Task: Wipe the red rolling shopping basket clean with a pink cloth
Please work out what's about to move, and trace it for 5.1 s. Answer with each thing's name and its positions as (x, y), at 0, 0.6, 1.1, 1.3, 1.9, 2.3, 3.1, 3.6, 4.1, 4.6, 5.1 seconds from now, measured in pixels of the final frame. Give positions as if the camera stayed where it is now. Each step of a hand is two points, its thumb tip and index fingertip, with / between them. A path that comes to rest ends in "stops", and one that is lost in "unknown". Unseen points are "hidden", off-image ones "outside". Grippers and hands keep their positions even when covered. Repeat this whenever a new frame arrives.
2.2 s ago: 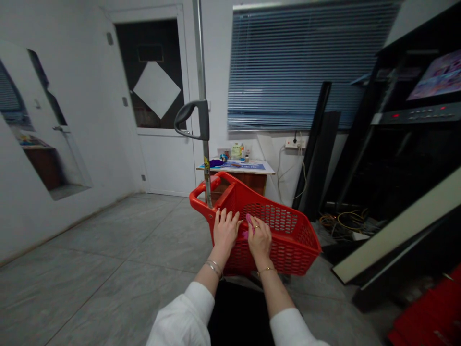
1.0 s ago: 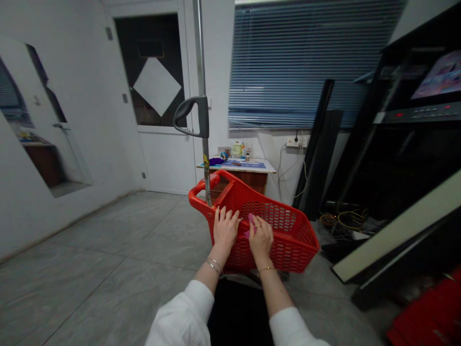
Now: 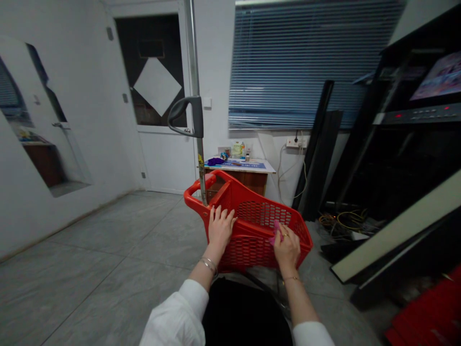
pink cloth: (275, 233) (273, 231) (251, 227) (280, 231) (275, 231) (250, 227) (245, 224) (258, 229) (286, 234) (260, 230) (244, 227)
right hand: (279, 231)/(278, 223) (276, 230)/(275, 222) (255, 225)/(253, 217) (284, 230)/(283, 224) (279, 229)/(278, 224) (253, 222)/(253, 217) (246, 222)/(245, 214) (263, 224)/(262, 220) (290, 231)/(290, 228) (265, 228)/(262, 221) (246, 222)/(245, 216)

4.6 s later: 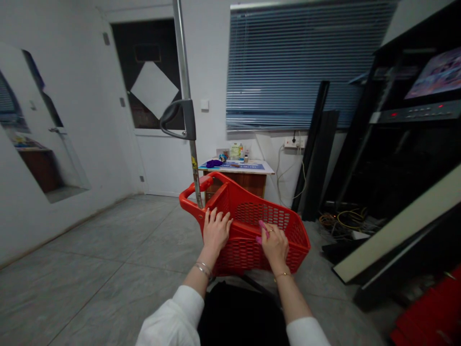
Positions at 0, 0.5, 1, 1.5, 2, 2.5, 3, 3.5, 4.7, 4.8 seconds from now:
red rolling shopping basket: (246, 228) (246, 228) (240, 227) (233, 222) (236, 221) (237, 219) (239, 221) (242, 218) (244, 215) (244, 215)
pink cloth: (261, 233) (244, 229) (285, 241) (265, 243) (255, 249) (255, 257) (236, 263) (237, 253) (246, 244) (257, 243)
left hand: (231, 220)/(231, 213) (231, 220)/(231, 213) (224, 217)/(222, 209) (251, 233)/(242, 221) (243, 229)/(234, 220) (237, 243)/(237, 229) (225, 243)/(226, 233) (229, 241)/(228, 232) (231, 235)/(234, 228) (232, 235)/(234, 228)
right hand: (265, 230)/(262, 223) (247, 225)/(245, 219) (288, 239)/(286, 232) (269, 240)/(265, 232) (258, 245)/(255, 241) (256, 242)/(255, 245) (239, 253)/(241, 247) (244, 248)/(242, 239) (249, 242)/(246, 234) (260, 242)/(256, 235)

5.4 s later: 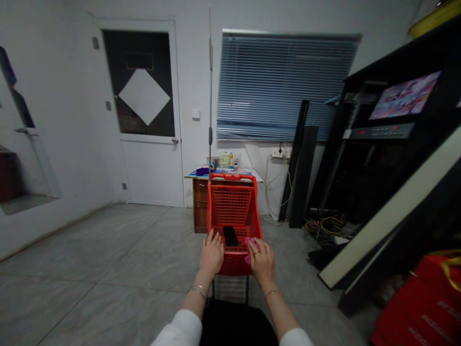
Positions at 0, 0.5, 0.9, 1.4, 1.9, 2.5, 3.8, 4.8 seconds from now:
pink cloth: (249, 250) (244, 251) (230, 252) (232, 251) (244, 251) (236, 250) (228, 250) (237, 250)
right hand: (251, 248)/(247, 241) (246, 247)/(243, 239) (231, 248)/(229, 241) (234, 247)/(233, 241) (246, 246)/(242, 239) (240, 248)/(237, 240) (229, 246)/(228, 239) (243, 244)/(241, 238)

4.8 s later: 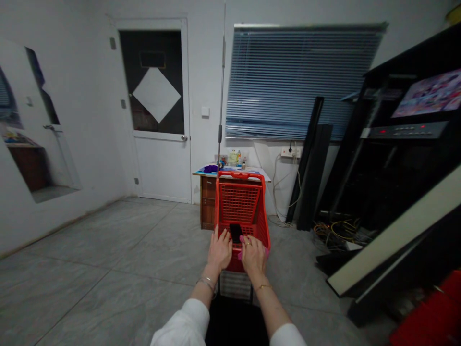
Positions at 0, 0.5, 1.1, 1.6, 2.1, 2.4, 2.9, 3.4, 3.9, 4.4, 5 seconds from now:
pink cloth: (243, 248) (253, 248) (252, 247) (253, 248) (249, 248) (238, 242) (248, 246) (252, 247) stops
right hand: (249, 242)/(247, 236) (258, 244)/(254, 236) (256, 244)/(254, 236) (258, 243)/(254, 236) (252, 244)/(249, 236) (238, 245)/(238, 236) (253, 244)/(250, 236) stops

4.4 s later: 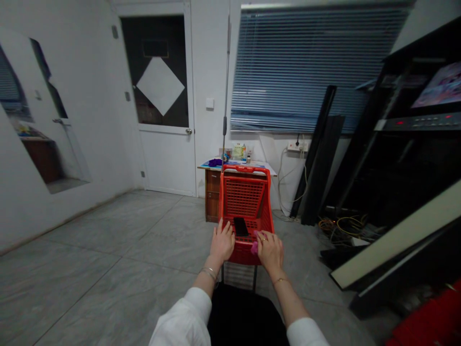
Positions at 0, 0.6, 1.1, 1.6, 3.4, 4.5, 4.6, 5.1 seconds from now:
red rolling shopping basket: (246, 214) (246, 214) (246, 214) (245, 215) (246, 216) (237, 218) (241, 216) (252, 217)
pink cloth: (255, 243) (258, 243) (253, 244) (244, 246) (244, 248) (235, 230) (236, 231) (233, 236)
left hand: (233, 235)/(233, 228) (232, 235)/(234, 229) (232, 235)/(234, 229) (232, 235)/(235, 229) (233, 237)/(236, 228) (205, 226)/(203, 219) (217, 232)/(216, 224) (228, 236)/(227, 227)
right hand: (259, 239)/(255, 233) (261, 239)/(257, 232) (257, 239)/(253, 232) (250, 240)/(246, 232) (249, 242)/(244, 235) (237, 222)/(235, 221) (237, 221)/(235, 219) (236, 227)/(237, 229)

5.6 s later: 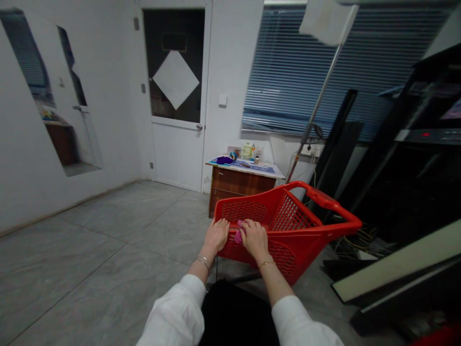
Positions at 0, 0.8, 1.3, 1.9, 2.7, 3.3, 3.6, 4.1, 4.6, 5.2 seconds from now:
red rolling shopping basket: (277, 231) (280, 232) (278, 230) (276, 230) (257, 228) (266, 229) (264, 228) (259, 228) stops
pink cloth: (239, 233) (252, 233) (252, 231) (285, 231) (254, 230) (289, 226) (255, 223) (275, 223) (246, 226) (242, 226)
left hand: (228, 226)/(230, 222) (234, 225)/(233, 218) (243, 225)/(242, 217) (240, 226)/(238, 218) (221, 220)/(222, 211) (229, 222)/(230, 215) (228, 222)/(229, 215) (223, 221)/(223, 214) stops
right hand: (243, 228)/(241, 223) (257, 228)/(254, 221) (257, 226)/(255, 221) (290, 225)/(288, 221) (259, 223)/(258, 219) (295, 220)/(293, 214) (250, 226)/(256, 218) (276, 222)/(274, 216) (248, 223)/(248, 217) (246, 221)/(246, 215)

